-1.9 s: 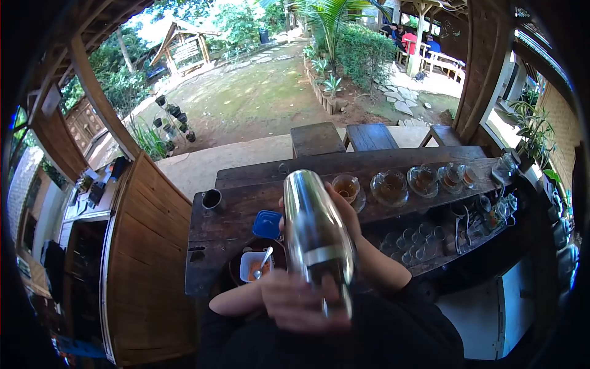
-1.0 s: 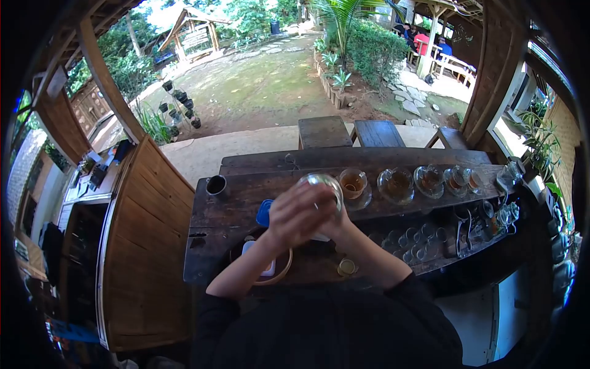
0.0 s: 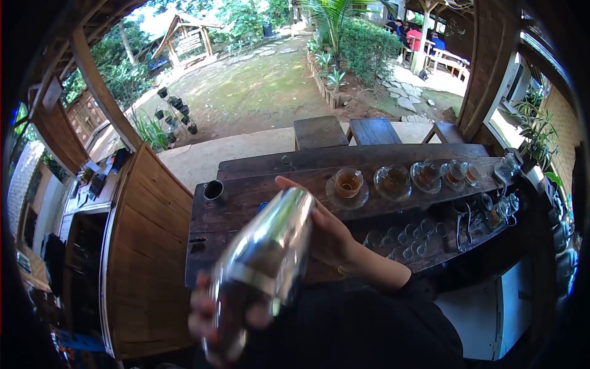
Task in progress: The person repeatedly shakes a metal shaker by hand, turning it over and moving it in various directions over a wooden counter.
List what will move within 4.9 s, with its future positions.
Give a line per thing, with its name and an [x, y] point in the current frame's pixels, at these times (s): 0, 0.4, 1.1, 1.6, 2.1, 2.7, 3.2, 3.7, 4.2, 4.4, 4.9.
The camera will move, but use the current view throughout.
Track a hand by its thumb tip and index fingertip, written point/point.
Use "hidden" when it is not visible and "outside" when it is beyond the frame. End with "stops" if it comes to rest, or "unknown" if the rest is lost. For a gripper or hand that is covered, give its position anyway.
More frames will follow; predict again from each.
stainless steel cocktail shaker: [261, 263] [250, 221] [266, 187] [284, 198] [312, 230] [313, 203] [333, 205] [351, 245] [325, 216] [337, 224] [350, 237]
left hand: [257, 327]/[216, 314] [225, 250]/[201, 231] [263, 217]/[239, 208] [288, 230]/[276, 230] [325, 284]/[322, 303] [295, 193]/[307, 186] [301, 190]/[312, 181] [290, 183]/[301, 165] [288, 188]/[303, 179] [292, 185]/[308, 177] [291, 172]/[305, 159]
right hand: [318, 210]/[282, 181] [319, 193]/[288, 179] [302, 179]/[280, 180] [311, 164]/[280, 171] [326, 178]/[287, 184] [312, 234]/[327, 213] [317, 232]/[338, 211] [337, 290]/[384, 269] [323, 263]/[341, 237] [328, 251]/[346, 227] [327, 258]/[350, 231]

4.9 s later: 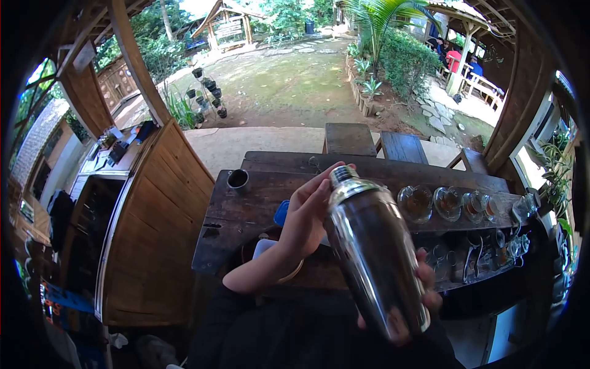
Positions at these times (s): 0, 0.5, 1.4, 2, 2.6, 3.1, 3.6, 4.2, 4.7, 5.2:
stainless steel cocktail shaker: [375, 254] [348, 207] [350, 211] [352, 243] [335, 219] [356, 222] [371, 241] [359, 201] [355, 227] [350, 245]
left hand: [328, 179]/[342, 168] [327, 181]/[340, 176] [326, 186]/[341, 182] [316, 194]/[340, 191] [313, 197]/[332, 191] [315, 190]/[339, 188] [320, 187]/[338, 177] [323, 190]/[337, 188] [318, 195]/[340, 192] [301, 200]/[323, 190]
right hand: [348, 271]/[379, 250] [335, 249]/[363, 250] [337, 250]/[361, 232] [335, 271]/[356, 280] [322, 256]/[337, 247] [336, 258]/[365, 257] [342, 293]/[383, 299] [340, 225]/[381, 217] [331, 248]/[370, 249] [329, 266]/[370, 272]

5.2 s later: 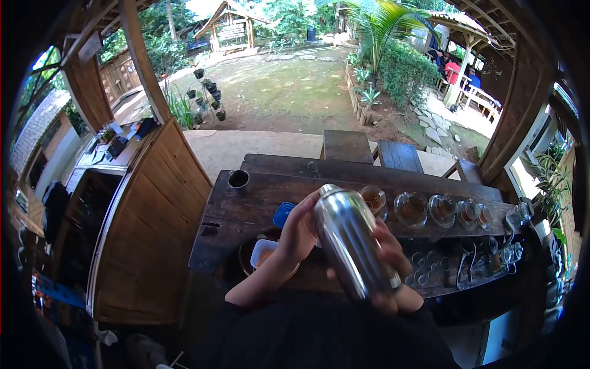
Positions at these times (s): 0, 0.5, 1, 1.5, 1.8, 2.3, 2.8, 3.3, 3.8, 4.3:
stainless steel cocktail shaker: [353, 242] [354, 252] [340, 225] [333, 199] [341, 238] [328, 218] [329, 239] [341, 238] [367, 211] [373, 206]
left hand: [306, 199]/[326, 190] [308, 223]/[325, 187] [316, 197]/[330, 176] [308, 180]/[333, 182] [311, 202]/[327, 178] [335, 215]/[315, 159] [342, 245]/[344, 189] [312, 210]/[308, 177] [300, 202]/[310, 187] [303, 204]/[315, 193]
right hand: [332, 262]/[374, 265] [321, 270]/[351, 271] [326, 239]/[338, 254] [320, 228]/[338, 210] [321, 270]/[354, 275] [335, 244]/[354, 191] [324, 256]/[356, 193] [355, 235]/[384, 193] [391, 218]/[406, 183] [399, 204]/[395, 183]

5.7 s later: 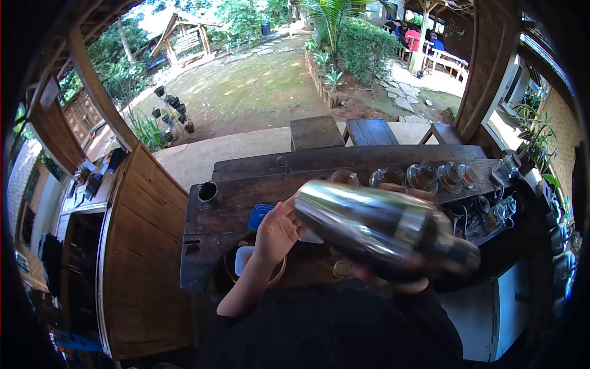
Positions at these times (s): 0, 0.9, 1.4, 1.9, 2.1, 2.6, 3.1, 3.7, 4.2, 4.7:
stainless steel cocktail shaker: [380, 228] [359, 258] [322, 218] [354, 235] [327, 210] [352, 240] [348, 230] [342, 219] [344, 269] [313, 228]
left hand: [279, 204]/[304, 192] [297, 218]/[312, 195] [294, 209]/[311, 202] [298, 206]/[315, 192] [300, 205]/[317, 199] [294, 220]/[311, 192] [287, 208]/[306, 182] [285, 204]/[307, 194] [279, 218]/[299, 193] [272, 191]/[296, 182]
right hand: [338, 245]/[380, 190] [320, 267]/[354, 221] [323, 258]/[339, 197] [322, 257]/[372, 219] [316, 241]/[347, 209] [315, 265]/[371, 218] [311, 253]/[366, 195] [312, 244]/[370, 218] [355, 264]/[330, 227] [315, 254]/[333, 213]

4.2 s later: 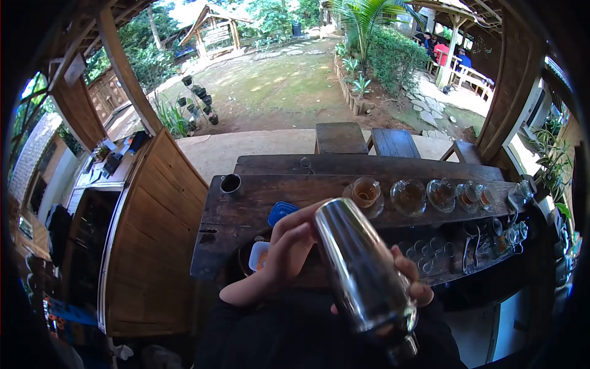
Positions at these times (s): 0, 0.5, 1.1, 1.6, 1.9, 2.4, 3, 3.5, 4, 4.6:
stainless steel cocktail shaker: [363, 272] [337, 230] [345, 265] [336, 274] [336, 233] [348, 258] [345, 213] [355, 231] [363, 267] [338, 222]
left hand: [308, 216]/[329, 194] [302, 190]/[325, 183] [307, 214]/[326, 200] [310, 208]/[331, 198] [310, 197]/[327, 187] [307, 193]/[326, 190] [311, 191]/[321, 181] [311, 193]/[319, 182] [310, 213]/[316, 194] [301, 199]/[309, 194]
right hand: [374, 269]/[353, 230] [336, 255]/[359, 217] [343, 314]/[357, 263] [339, 309]/[340, 269] [341, 276]/[349, 222] [366, 291]/[349, 241] [344, 266]/[373, 200] [336, 269]/[387, 220] [371, 265]/[345, 229] [322, 261]/[363, 210]

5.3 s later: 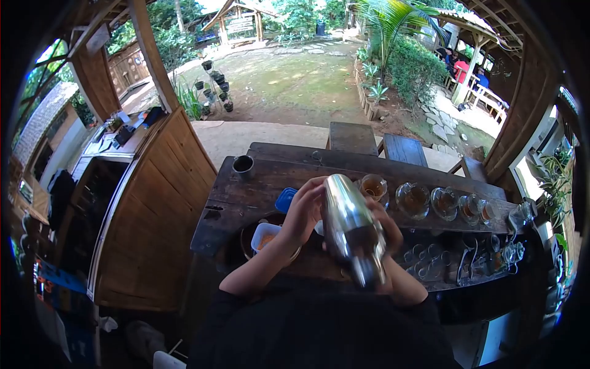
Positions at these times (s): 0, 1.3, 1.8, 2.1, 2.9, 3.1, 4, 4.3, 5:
stainless steel cocktail shaker: [351, 228] [343, 217] [361, 243] [360, 215] [396, 241] [378, 212] [352, 210] [352, 205] [324, 202]
left hand: [320, 189]/[331, 182] [323, 204]/[336, 197] [324, 200]/[341, 195] [324, 193]/[340, 188] [330, 185]/[349, 177] [329, 188]/[345, 179] [357, 256]/[368, 254] [360, 262]/[374, 255] [333, 247]/[347, 241]
right hand: [350, 269]/[377, 207] [328, 244]/[363, 209] [340, 267]/[386, 224] [340, 246]/[389, 206] [356, 264]/[419, 215] [352, 233]/[425, 212] [380, 193]/[338, 189] [382, 185]/[335, 187] [357, 183]/[314, 184]

